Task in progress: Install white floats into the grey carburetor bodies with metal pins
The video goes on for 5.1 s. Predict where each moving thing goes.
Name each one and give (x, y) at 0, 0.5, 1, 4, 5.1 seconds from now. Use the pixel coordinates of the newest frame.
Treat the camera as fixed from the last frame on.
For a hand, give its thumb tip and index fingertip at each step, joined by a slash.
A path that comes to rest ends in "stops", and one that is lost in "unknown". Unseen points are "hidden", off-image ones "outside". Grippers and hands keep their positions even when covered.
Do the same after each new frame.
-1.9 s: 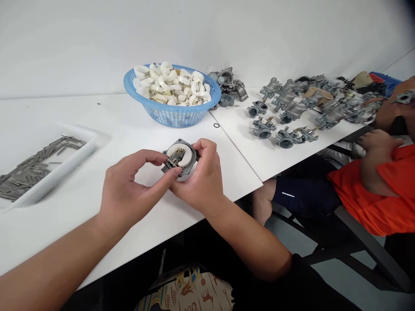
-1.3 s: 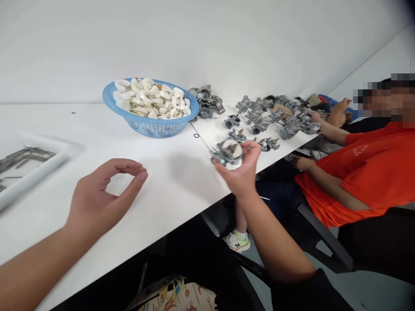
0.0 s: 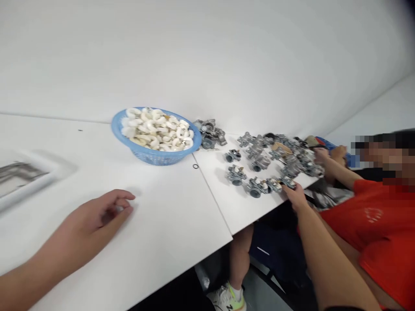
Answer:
left hand: (129, 206)/(128, 201) (116, 211)/(128, 208) (102, 222)/(109, 220) unknown

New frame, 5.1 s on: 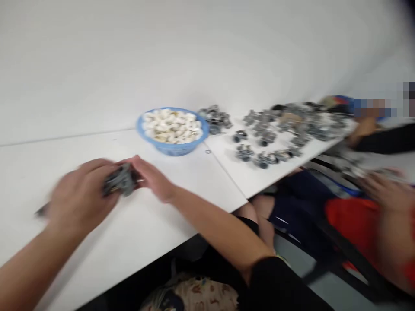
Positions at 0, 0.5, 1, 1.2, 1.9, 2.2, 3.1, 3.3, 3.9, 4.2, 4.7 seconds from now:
grey carburetor body: (121, 181) (141, 179) (143, 181) (145, 182) (144, 175) (138, 169) (139, 171) (146, 178) (152, 179) (150, 178) (147, 183)
white plastic float: hidden hidden hidden hidden hidden (161, 130) (128, 147) (145, 158) (158, 153) (154, 151) (149, 166)
right hand: (117, 159)/(114, 171) (140, 193)/(136, 163) (146, 192)/(142, 167) (149, 188)/(145, 169) (161, 125)/(167, 125) (159, 136)/(167, 134) (130, 149)/(133, 150) (145, 157)/(144, 159) (151, 154)/(153, 144) (151, 153)/(150, 147) (145, 172)/(143, 165)

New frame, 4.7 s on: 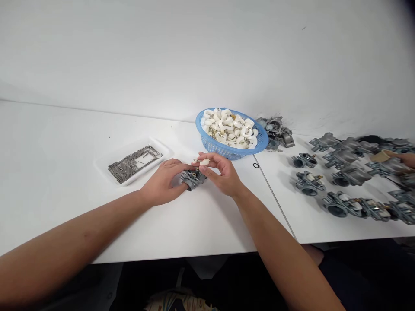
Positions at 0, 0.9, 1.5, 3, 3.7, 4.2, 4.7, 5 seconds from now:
grey carburetor body: (193, 177) (190, 173) (190, 172) (190, 175) (191, 174) (186, 176) (181, 178) (190, 172)
white plastic float: (204, 162) (202, 162) (195, 165) (192, 169) (194, 169) (193, 168) stops
left hand: (185, 182)/(195, 170) (186, 179)/(188, 170) (187, 181)/(184, 164) (192, 175)/(191, 165) (195, 177)/(194, 164) unknown
right hand: (199, 168)/(198, 160) (198, 170)/(201, 168) (192, 175)/(197, 159) (193, 182)/(190, 163) (191, 169)/(197, 154) unknown

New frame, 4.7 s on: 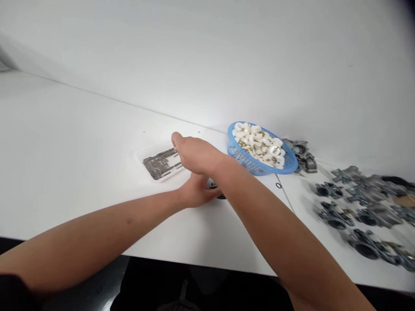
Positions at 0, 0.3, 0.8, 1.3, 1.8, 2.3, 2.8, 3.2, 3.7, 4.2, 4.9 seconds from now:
grey carburetor body: (215, 187) (222, 182) (227, 176) (233, 179) (231, 180) stops
white plastic float: (224, 178) (223, 177) (229, 170) (234, 173) stops
thin metal pin: hidden (253, 166) (255, 179) (242, 181) (240, 181) stops
left hand: (228, 190)/(231, 177) (227, 187)/(222, 173) (233, 177)/(227, 168) (240, 181)/(232, 170) (237, 182)/(230, 170) (236, 182)/(231, 171) (234, 183)/(232, 170) (237, 183)/(233, 171) (238, 184)/(234, 171) (237, 184)/(233, 171) (235, 183)/(230, 170)
right hand: (185, 159)/(177, 154) (260, 171)/(250, 167) (259, 180)/(252, 179) (246, 182)/(241, 181) (244, 182)/(241, 183) (243, 183)/(241, 185) (243, 183)/(241, 184) (243, 183)/(241, 185) (243, 183)/(240, 184) (243, 185)/(241, 180) (242, 182)/(239, 184)

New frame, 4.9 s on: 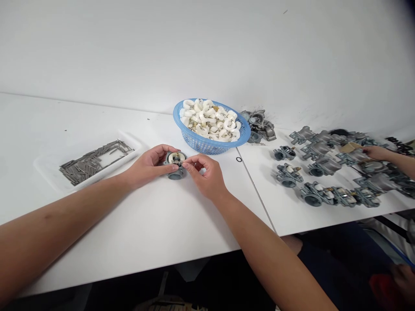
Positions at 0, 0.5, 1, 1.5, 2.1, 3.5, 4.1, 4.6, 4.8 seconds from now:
white plastic float: (176, 158) (177, 158) (178, 160) (178, 160) (176, 160) (178, 164) (178, 164) (182, 166) (185, 164)
left hand: (179, 167)/(178, 154) (179, 167)/(177, 152) (180, 169)/(178, 155) (179, 169)/(178, 156) (179, 169)/(179, 156) (179, 168)/(177, 157) (180, 174)/(174, 152) (181, 185)/(177, 160) (183, 179)/(179, 159)
right hand: (184, 164)/(184, 166) (185, 163)/(185, 166) (185, 165)/(186, 168) (183, 167)/(184, 167) (185, 167)/(186, 165) (172, 186)/(182, 154) (170, 188)/(180, 159) (176, 191)/(185, 162) (177, 184)/(185, 157)

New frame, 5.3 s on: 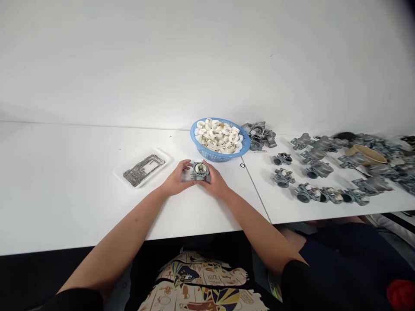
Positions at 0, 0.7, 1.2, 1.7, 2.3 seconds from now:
grey carburetor body: (198, 172) (198, 173) (200, 173) (198, 170) (223, 176)
white plastic float: (200, 168) (200, 168) (202, 169) (200, 165) (226, 171)
left hand: (196, 181)/(190, 162) (198, 183)/(196, 168) (198, 186)/(197, 167) (197, 182)/(196, 166) (198, 186)/(200, 175)
right hand: (196, 181)/(201, 160) (195, 180)/(200, 165) (194, 181)/(204, 164) (195, 180)/(201, 165) (218, 184)/(227, 168)

